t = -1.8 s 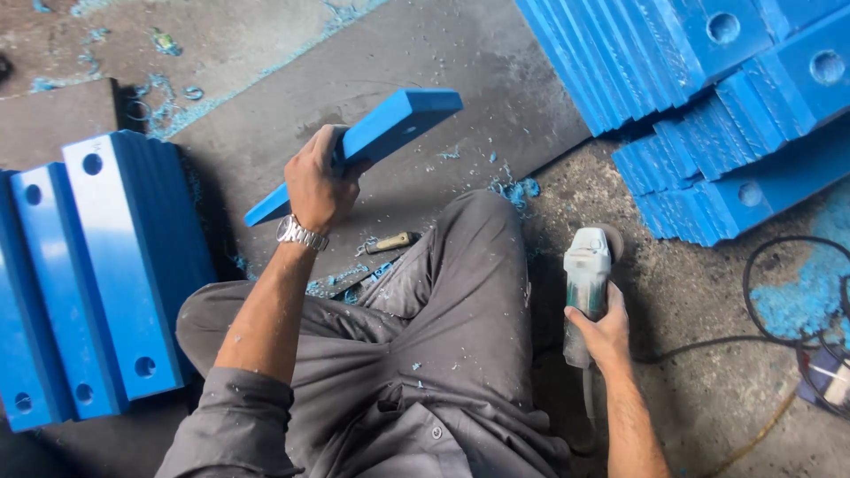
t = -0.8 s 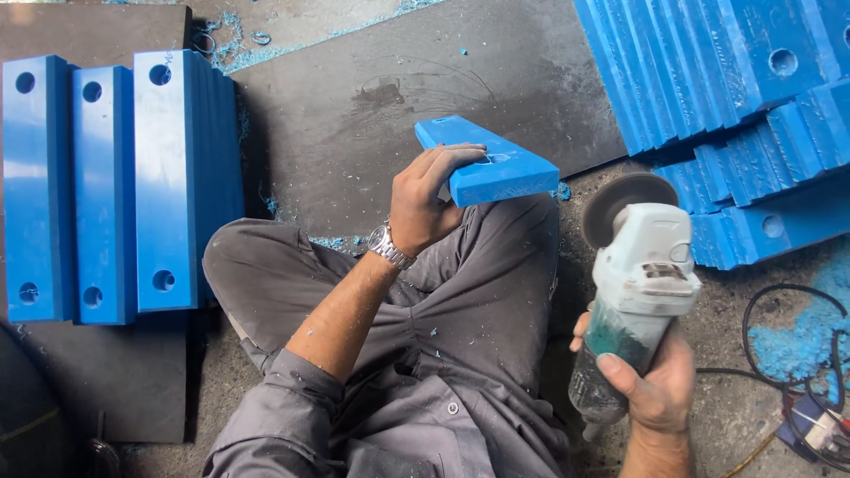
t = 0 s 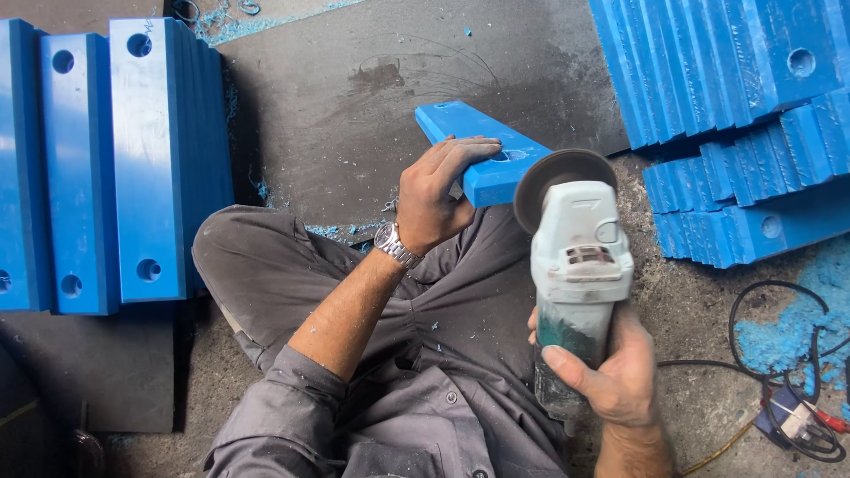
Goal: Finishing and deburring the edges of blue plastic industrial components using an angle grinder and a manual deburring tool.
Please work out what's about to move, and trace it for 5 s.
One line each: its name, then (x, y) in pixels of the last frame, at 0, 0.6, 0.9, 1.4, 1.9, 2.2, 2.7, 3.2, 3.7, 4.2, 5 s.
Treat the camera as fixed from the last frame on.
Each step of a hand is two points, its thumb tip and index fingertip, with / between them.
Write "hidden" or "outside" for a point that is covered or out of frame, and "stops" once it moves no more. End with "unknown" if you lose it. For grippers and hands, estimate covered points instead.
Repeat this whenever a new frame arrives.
blue plastic bar with two holes: (481, 143) (492, 149) (484, 144) (488, 148) (490, 147) (490, 148) (490, 141) (484, 116) (449, 70) (403, 83) (337, 150)
white and green angle grinder: (576, 285) (641, 292) (591, 286) (615, 298) (561, 328) (561, 324) (704, 305) (620, 283) (621, 279) (636, 286) (584, 235)
left hand: (486, 183)/(494, 145) (483, 185)/(494, 149) (485, 186)/(494, 150) (487, 188)/(493, 152) (492, 198)/(496, 163) (501, 202)/(495, 162) (477, 176)/(484, 142) (463, 132)/(465, 96) (445, 93)/(436, 62) (390, 93)/(312, 44) (255, 166)/(208, 133)
right hand: (550, 352)/(565, 284) (608, 345)/(630, 271) (562, 355)/(575, 283) (593, 358)/(601, 286) (560, 405)/(550, 326) (564, 394)/(548, 325) (718, 376)/(688, 310) (584, 323)/(629, 289) (584, 315)/(619, 285) (591, 301)/(625, 285) (422, 214)/(418, 206)

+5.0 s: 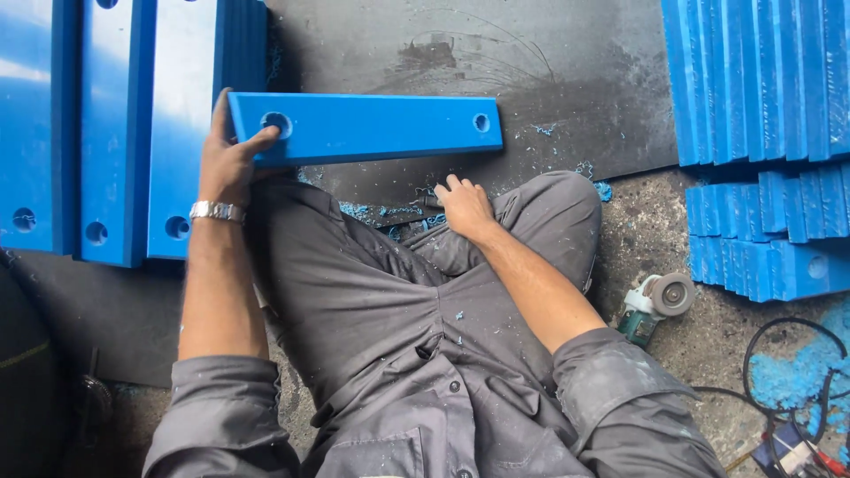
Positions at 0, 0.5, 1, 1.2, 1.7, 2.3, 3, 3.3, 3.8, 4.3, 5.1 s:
blue plastic bar with two holes: (369, 127) (479, 130) (481, 127) (480, 125) (477, 124) (477, 117) (427, 140) (409, 140) (375, 162) stops
manual deburring tool: (436, 200) (449, 167) (414, 148) (404, 140) (421, 159) (413, 129) (468, 143) (462, 150) (505, 139) (492, 123) (497, 121)
left hand: (280, 136)/(226, 89) (398, 167)/(365, 128) (399, 184)/(376, 125) (400, 187)/(376, 126) (400, 182)/(372, 127) (397, 174)/(374, 123) (356, 159)/(342, 121) (395, 174)/(399, 112) (423, 186)/(407, 124) stops
right hand: (444, 204)/(441, 196) (439, 177)/(448, 155) (411, 157)/(412, 145) (405, 140)/(410, 137) (415, 164)/(430, 164) (405, 133)/(418, 122) (470, 147)/(471, 151) (463, 151)/(464, 153) (496, 138)/(505, 125) (484, 128)/(494, 121) (469, 133)/(472, 125)

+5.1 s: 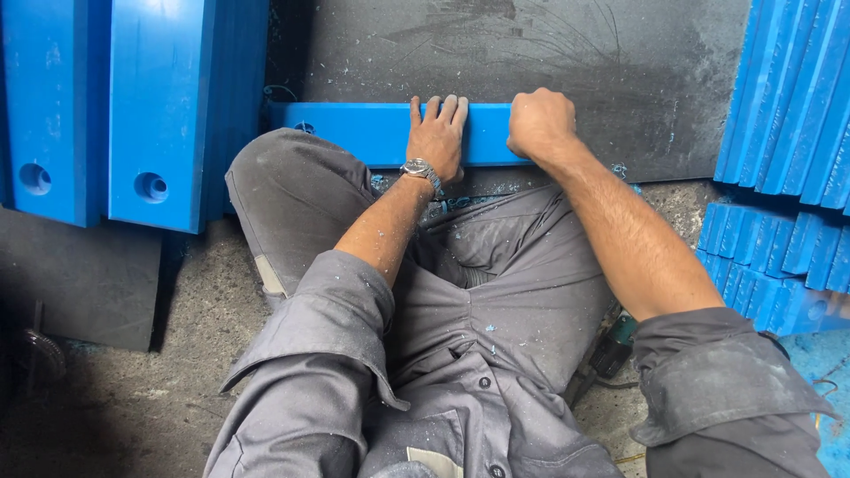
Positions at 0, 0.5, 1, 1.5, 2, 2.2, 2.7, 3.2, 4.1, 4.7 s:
blue plastic bar with two holes: (405, 134) (413, 134) (411, 130) (546, 71) (531, 123) (468, 99) (161, 110) (149, 81) (112, 108) (114, 88)
manual deburring tool: (556, 128) (559, 127) (613, 164) (614, 267) (605, 263) (602, 267) (534, 238) (487, 232) (469, 227) (470, 224)
left hand: (452, 170)/(462, 97) (456, 172)/(464, 96) (417, 144)/(430, 89) (561, 135)/(549, 50) (550, 163)/(582, 161) (505, 217)/(473, 119) (205, 193)/(133, 154) (182, 149)/(105, 120) (101, 239)/(93, 242) (80, 237)/(84, 245)
right hand: (523, 133)/(527, 123) (546, 134)/(559, 126) (620, 156)/(601, 148) (633, 269)/(605, 248) (621, 260)/(599, 248) (619, 255)/(597, 246) (548, 229)/(524, 219) (492, 220)/(476, 216) (471, 213)/(457, 212) (471, 211)/(457, 209)

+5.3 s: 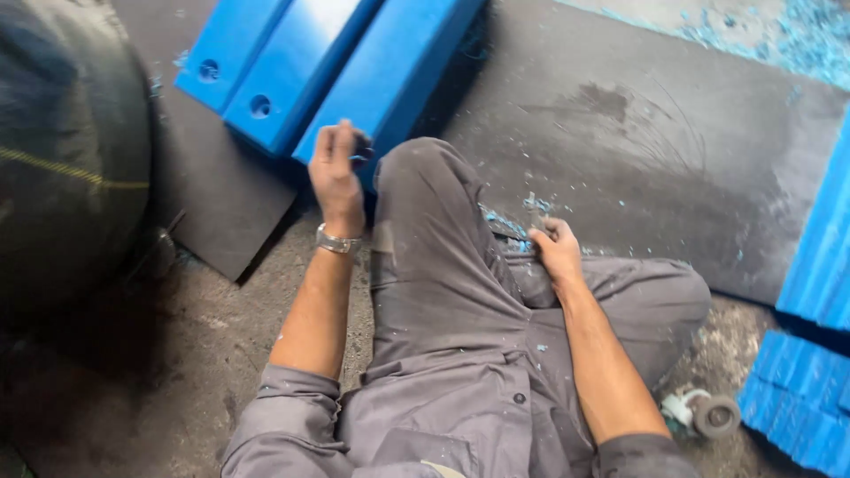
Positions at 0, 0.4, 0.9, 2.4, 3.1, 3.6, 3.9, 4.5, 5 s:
blue plastic bar with two holes: hidden hidden hidden (737, 374) (698, 226) (764, 253) (783, 252) (778, 254) (771, 262)
white and green angle grinder: (691, 417) (691, 417) (691, 417) (691, 417) (691, 417) (691, 417) (660, 438) (650, 422) (769, 458)
manual deburring tool: (539, 226) (559, 218) (615, 263) stops
left hand: (342, 126)/(358, 141) (571, 187)/(557, 186) (572, 224)/(557, 220) (695, 322)/(714, 373) (620, 244)/(613, 231) (732, 295)/(771, 261) (753, 277)/(798, 248) (755, 279)/(784, 249) (742, 278)/(781, 262)
right hand: (534, 230)/(538, 223) (559, 229)/(566, 212) (739, 375)/(775, 382) (609, 449)/(656, 440) (660, 320)/(696, 289) (725, 389)/(745, 384) (609, 441)/(629, 457) (628, 413)/(661, 445) outside/(744, 434)

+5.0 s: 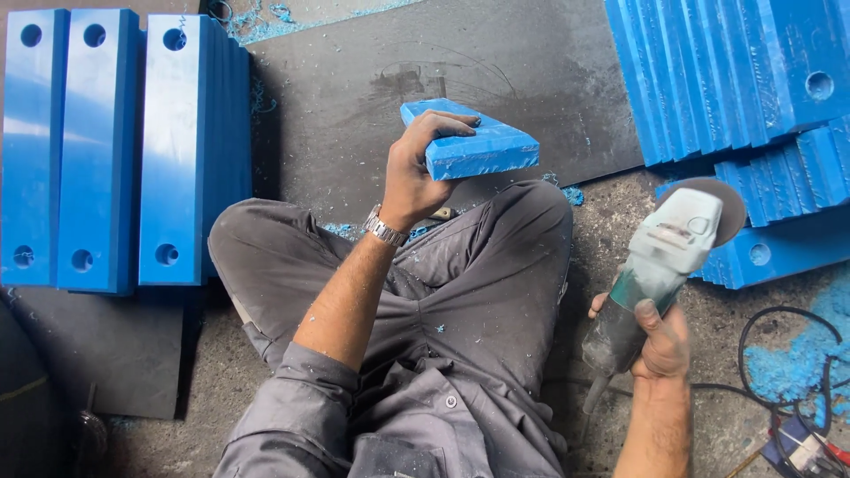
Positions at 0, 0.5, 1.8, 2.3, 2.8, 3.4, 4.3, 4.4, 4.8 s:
white and green angle grinder: (656, 276) (607, 268) (553, 266) (525, 270) (518, 275) (506, 271) (616, 288) (600, 304) (505, 324)
left hand: (468, 161)/(466, 132) (474, 168)/(468, 138) (483, 178)/(472, 147) (485, 173)/(473, 144) (489, 176)/(473, 146) (488, 180)/(472, 147) (483, 182)/(473, 155) (488, 190)/(477, 161) (495, 211)/(481, 176)
right hand: (648, 303)/(626, 270) (630, 307)/(577, 265) (561, 308)/(536, 272) (537, 315)/(518, 280) (530, 317)/(509, 284) (509, 317)/(494, 283) (631, 317)/(591, 274) (620, 348)/(580, 295) (523, 362)/(499, 329)

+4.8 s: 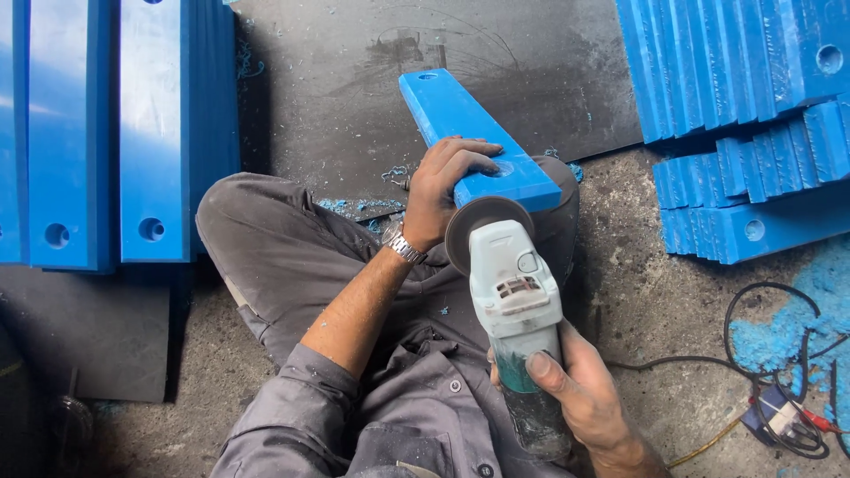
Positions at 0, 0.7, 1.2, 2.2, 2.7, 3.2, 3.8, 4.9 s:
blue plastic bar with two holes: (471, 133) (474, 133) (475, 132) (396, 124) (385, 89) (419, 84) (436, 98) (434, 98)
white and green angle grinder: (517, 319) (614, 295) (602, 269) (632, 275) (608, 228) (628, 155) (585, 103) (507, 104)
left hand: (503, 204)/(490, 168) (499, 180)/(488, 152) (494, 171)/(487, 145) (376, 149)/(347, 103) (334, 114)/(335, 93) (342, 105)/(320, 85) (345, 126)/(334, 106) (344, 125)/(336, 105)
right hand: (538, 357)/(508, 323) (631, 326)/(589, 288) (604, 306)/(565, 278) (650, 296)/(615, 265) (620, 242)/(583, 227) (619, 167)/(618, 157) (561, 111)/(584, 98) (496, 123)/(522, 98)

